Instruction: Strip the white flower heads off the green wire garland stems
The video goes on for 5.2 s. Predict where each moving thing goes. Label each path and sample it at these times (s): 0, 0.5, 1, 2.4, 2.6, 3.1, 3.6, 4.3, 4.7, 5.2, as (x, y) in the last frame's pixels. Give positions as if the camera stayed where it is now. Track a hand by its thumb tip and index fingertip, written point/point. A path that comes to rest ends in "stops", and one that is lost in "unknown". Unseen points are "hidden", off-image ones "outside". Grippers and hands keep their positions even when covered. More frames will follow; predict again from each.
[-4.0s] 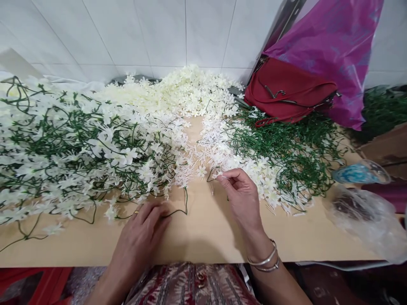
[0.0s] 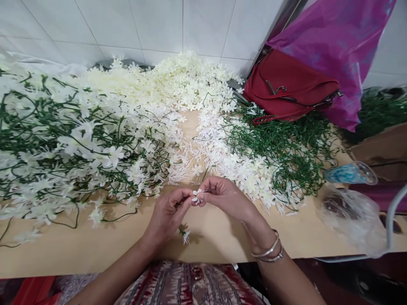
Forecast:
green wire stem: (205, 173) (205, 173) (207, 174) (184, 210) (184, 210) (184, 210) (184, 210) (184, 210) (184, 210) (194, 215)
white flower head: (197, 169) (197, 169) (197, 169) (189, 179) (189, 174) (197, 171) (198, 170) (199, 167) (204, 171) (215, 161)
right hand: (195, 195)/(201, 196) (215, 180)/(216, 183) (213, 176)/(209, 183) (196, 184)/(197, 187) (204, 174)/(201, 180) (203, 170)/(201, 172) (203, 172)/(199, 176) (203, 171)/(200, 174) (199, 173)/(203, 166) (213, 163)/(219, 166)

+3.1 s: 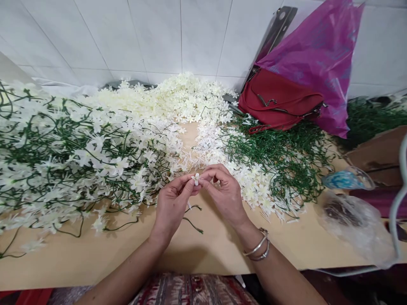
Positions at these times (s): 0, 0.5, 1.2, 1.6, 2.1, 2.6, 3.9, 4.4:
green wire stem: (186, 218) (186, 218) (186, 218) (186, 218) (193, 223) (181, 204) (193, 216) (192, 214)
white flower head: (196, 179) (196, 178) (198, 175) (202, 179) (212, 169) (212, 172) (199, 191) (198, 192)
left hand: (197, 179)/(197, 177) (196, 183)/(198, 177) (196, 182)/(197, 176) (196, 184)/(200, 179) (197, 207)/(202, 206) (182, 181)/(183, 178) (194, 196)/(196, 196) (193, 195)/(195, 199)
right hand: (201, 178)/(200, 180) (201, 180)/(198, 183) (201, 179)/(199, 182) (198, 181)/(201, 174) (210, 171)/(217, 173) (209, 172)/(215, 175) (196, 190)/(200, 193) (195, 192)/(200, 195)

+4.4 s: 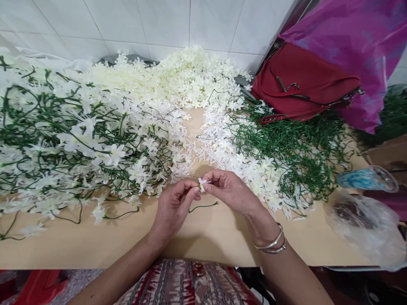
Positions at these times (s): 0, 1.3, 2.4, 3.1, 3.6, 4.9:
green wire stem: (195, 208) (196, 206) (196, 212) (193, 217) stops
white flower head: (202, 185) (203, 184) (203, 191) (200, 194) stops
white flower head: hidden hidden (218, 163) (200, 176) (194, 173) (202, 172)
left hand: (196, 188)/(198, 192) (196, 188)/(197, 191) (195, 195)/(198, 198) (198, 178)/(201, 172) (191, 173)/(190, 172) (195, 177)/(199, 171)
right hand: (199, 185)/(204, 188) (200, 185)/(205, 186) (219, 163)/(221, 164) (203, 177)/(205, 182) (213, 156)/(210, 157) (203, 172)/(201, 173)

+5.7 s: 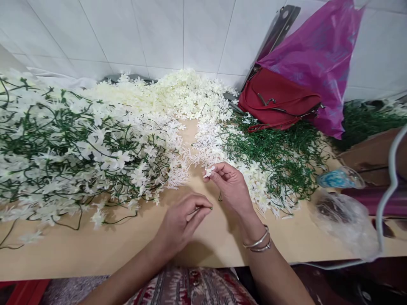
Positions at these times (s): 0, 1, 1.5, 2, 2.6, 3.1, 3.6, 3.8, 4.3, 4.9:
green wire stem: (194, 213) (192, 203) (194, 201) (192, 203) (192, 202) hidden hidden hidden hidden hidden
white flower head: (209, 172) (199, 189) (198, 187) (198, 189) (197, 188) hidden hidden hidden hidden hidden
white flower head: hidden hidden hidden hidden hidden hidden hidden (207, 170) (188, 185) (192, 187)
left hand: (207, 207)/(210, 209) (195, 189)/(196, 190) (196, 189)/(196, 183) (194, 189)/(196, 192) (194, 190)/(196, 192) unknown
right hand: (208, 172)/(209, 175) (197, 186)/(203, 190) (197, 186)/(204, 189) (196, 187)/(203, 190) (194, 188)/(201, 190) (228, 162)/(231, 166) (219, 155)/(217, 157) (209, 167)/(207, 172) (209, 172)/(201, 170) (207, 172)/(204, 176)

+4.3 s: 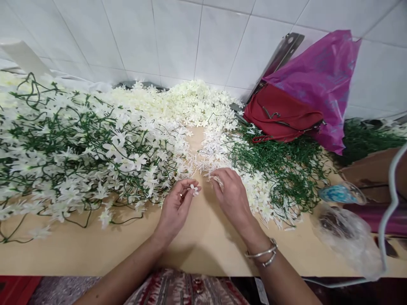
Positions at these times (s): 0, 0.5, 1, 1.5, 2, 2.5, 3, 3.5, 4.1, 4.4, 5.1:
white flower head: (194, 190) (199, 192) (196, 189) (194, 187) (199, 189) (197, 189) (195, 186) (197, 187) (201, 184) (213, 175) (238, 165)
left hand: (195, 189)/(195, 183) (200, 192)/(195, 194) (198, 189)/(195, 188) (197, 188)/(194, 184) (200, 192)/(200, 193) (197, 189)/(197, 189) (194, 185)/(193, 186) (195, 188)/(196, 187) (198, 189)/(199, 186) (193, 185)/(191, 181) (204, 181)/(209, 175)
right hand: (215, 179)/(207, 176) (213, 178)/(211, 182) (211, 178)/(212, 175) (213, 177)/(211, 174) (204, 183)/(205, 181) (216, 174)/(218, 174) (210, 185)/(213, 184) (200, 189)/(205, 188) (202, 184)/(201, 183) (213, 174)/(215, 175) (239, 165)/(240, 168)

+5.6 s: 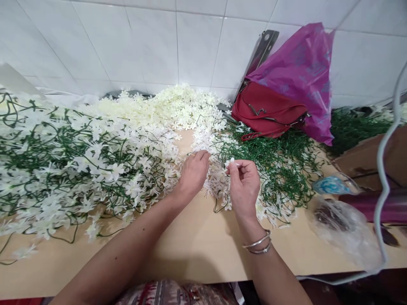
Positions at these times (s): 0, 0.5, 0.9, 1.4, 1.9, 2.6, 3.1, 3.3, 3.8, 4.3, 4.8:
white flower head: (230, 163) (222, 168) (210, 172) (237, 162) (232, 162) (199, 182) (200, 182) (198, 188) stops
green wire stem: (216, 206) (216, 206) (216, 206) (216, 206) (214, 194) (194, 191) (194, 196) (194, 200) stops
white flower head: hidden (202, 162) (190, 174) (194, 212) stops
left hand: (206, 161)/(210, 158) (203, 161)/(203, 163) (187, 173)/(189, 177) (204, 195)/(207, 194) (207, 199)/(208, 203) (192, 186)/(194, 182) (191, 186)/(192, 185) (192, 188)/(194, 187) (193, 191)/(194, 194) stops
right hand: (232, 162)/(233, 166) (220, 166)/(220, 168) (210, 171)/(211, 171) (235, 160)/(237, 162) (231, 162)/(233, 163) (197, 180)/(199, 181) (200, 181)/(202, 182) (197, 185)/(199, 187) (197, 188)/(200, 189) (193, 186)/(196, 190) (194, 184)/(198, 188)

